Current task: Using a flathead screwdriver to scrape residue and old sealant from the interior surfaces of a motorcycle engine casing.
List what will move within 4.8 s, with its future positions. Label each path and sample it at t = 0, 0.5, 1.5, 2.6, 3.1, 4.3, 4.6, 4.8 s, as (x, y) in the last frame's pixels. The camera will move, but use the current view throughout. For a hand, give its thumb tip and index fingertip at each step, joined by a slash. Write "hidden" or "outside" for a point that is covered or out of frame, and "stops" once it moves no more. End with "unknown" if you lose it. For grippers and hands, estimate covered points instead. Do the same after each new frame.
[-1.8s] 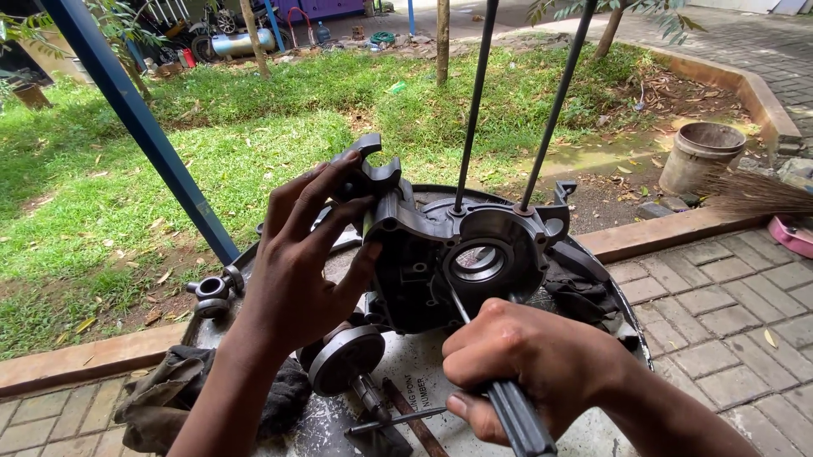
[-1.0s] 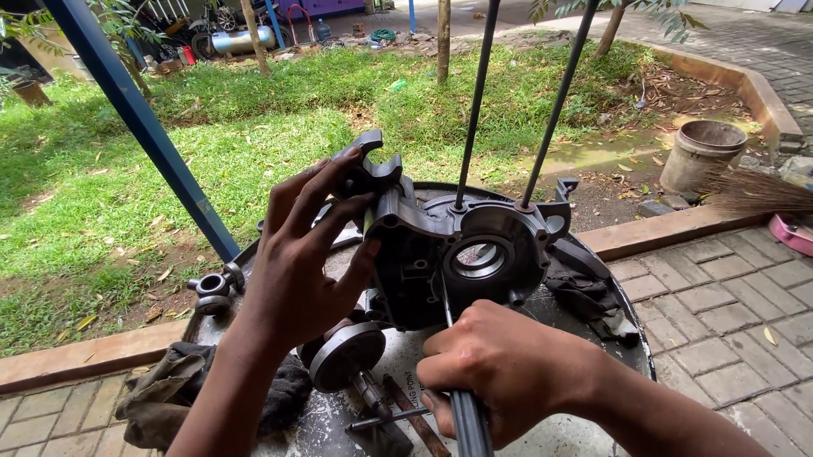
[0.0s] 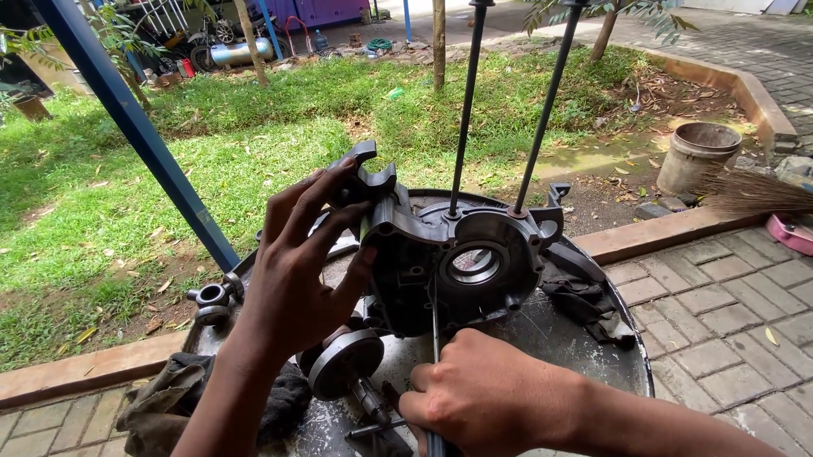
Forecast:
black-handled flathead screwdriver: (436, 396) (437, 404) (429, 393) (430, 398) (433, 387) (441, 422) (449, 404) (448, 402)
right hand: (435, 417)/(438, 409) (406, 443)/(440, 416) (400, 421)/(428, 405) (395, 431)/(428, 411) (401, 421)/(430, 404) outside outside/(461, 456) outside

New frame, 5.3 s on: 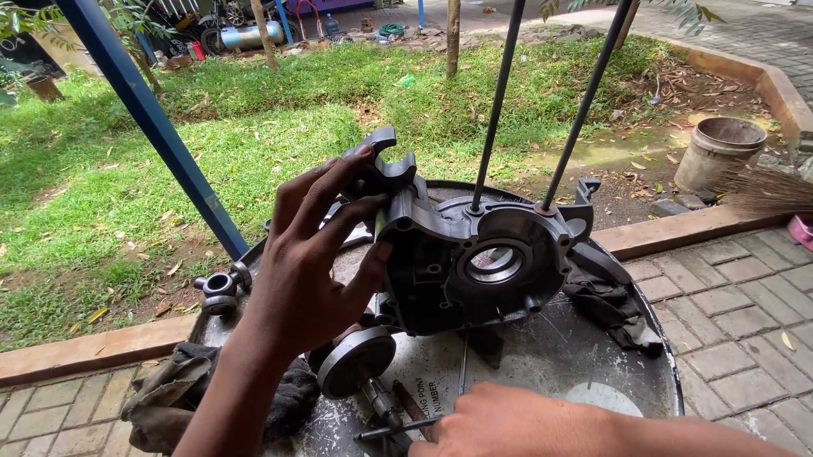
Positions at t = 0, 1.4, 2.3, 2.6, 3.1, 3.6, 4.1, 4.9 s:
black-handled flathead screwdriver: (461, 396) (465, 404) (456, 421) (452, 412) (450, 415) (453, 402) stops
right hand: outside/(445, 455) outside (428, 445)/(437, 451) (437, 433)/(442, 444) outside/(437, 422) (436, 450)/(445, 442) (439, 441)/(446, 451) (468, 414)/(450, 416)

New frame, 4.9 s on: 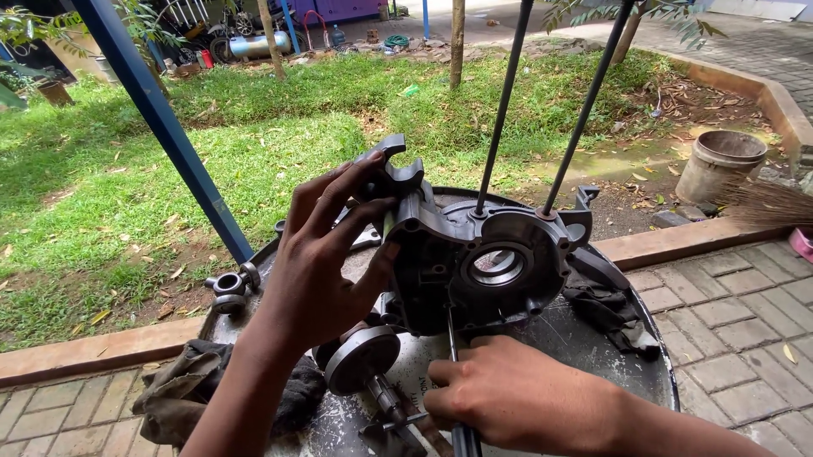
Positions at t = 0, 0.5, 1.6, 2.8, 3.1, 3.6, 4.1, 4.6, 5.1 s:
black-handled flathead screwdriver: (459, 400) (462, 387) (462, 385) (459, 383) (458, 381) (463, 391) (469, 411) (453, 413) (464, 410)
right hand: (469, 411)/(452, 413) (439, 379)/(433, 365) (478, 409)/(457, 401) (457, 420)/(458, 401) (441, 437)/(460, 409) (447, 446)/(466, 436) outside/(444, 441) outside/(462, 455) outside/(464, 454)

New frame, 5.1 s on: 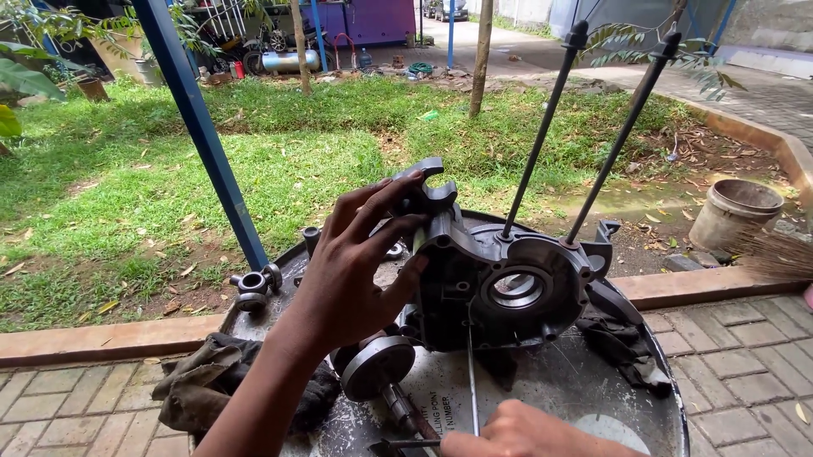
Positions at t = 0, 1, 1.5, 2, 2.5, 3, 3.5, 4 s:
black-handled flathead screwdriver: (476, 421) (475, 426) (479, 444) (493, 447) (497, 398) (476, 350) (473, 350) (468, 415)
right hand: outside outside outside outside (445, 437)/(499, 437) (445, 351)/(457, 329) (438, 363)/(456, 331) outside/(443, 448)

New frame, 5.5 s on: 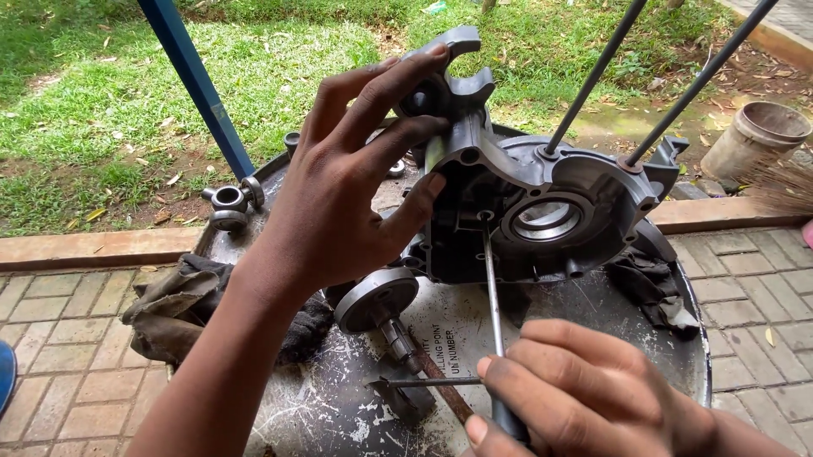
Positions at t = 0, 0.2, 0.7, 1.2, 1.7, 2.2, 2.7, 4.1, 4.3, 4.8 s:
black-handled flathead screwdriver: (502, 368) (520, 349) (521, 353) (516, 406) (520, 388) (497, 357) (481, 356) (504, 350) (508, 347) (526, 366)
right hand: (472, 418)/(477, 416) (491, 425)/(516, 381) (500, 409)/(518, 389) (494, 408)/(495, 386) (506, 436)/(499, 428) (494, 413)/(479, 399) (512, 402)/(463, 367) (490, 409)/(488, 359) (489, 424)/(503, 371) (524, 404)/(523, 366)

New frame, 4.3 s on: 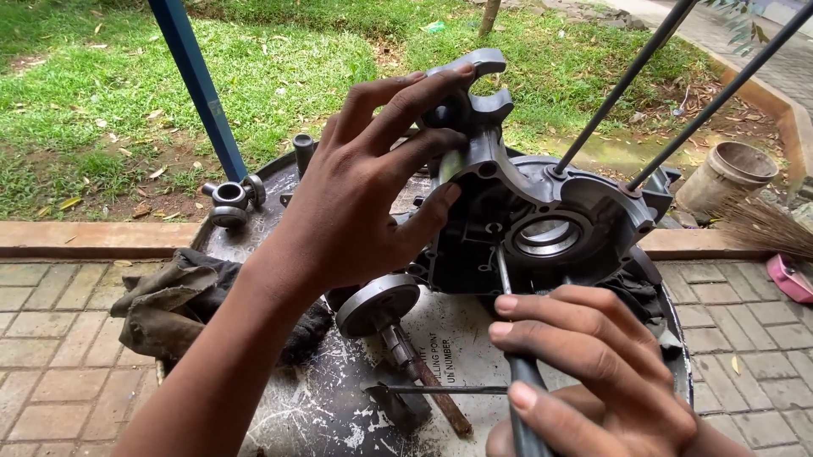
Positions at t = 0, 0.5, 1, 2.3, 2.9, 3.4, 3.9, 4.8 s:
black-handled flathead screwdriver: (520, 355) (536, 374) (539, 373) (550, 360) (471, 359) (490, 362) (504, 340) (500, 347)
right hand: (497, 430)/(515, 378) (533, 412)/(532, 375) (521, 422)/(525, 386) (544, 418)/(565, 387) (479, 368)/(459, 360) (466, 359)/(473, 344) (529, 340)/(484, 320) (458, 365)/(488, 340)

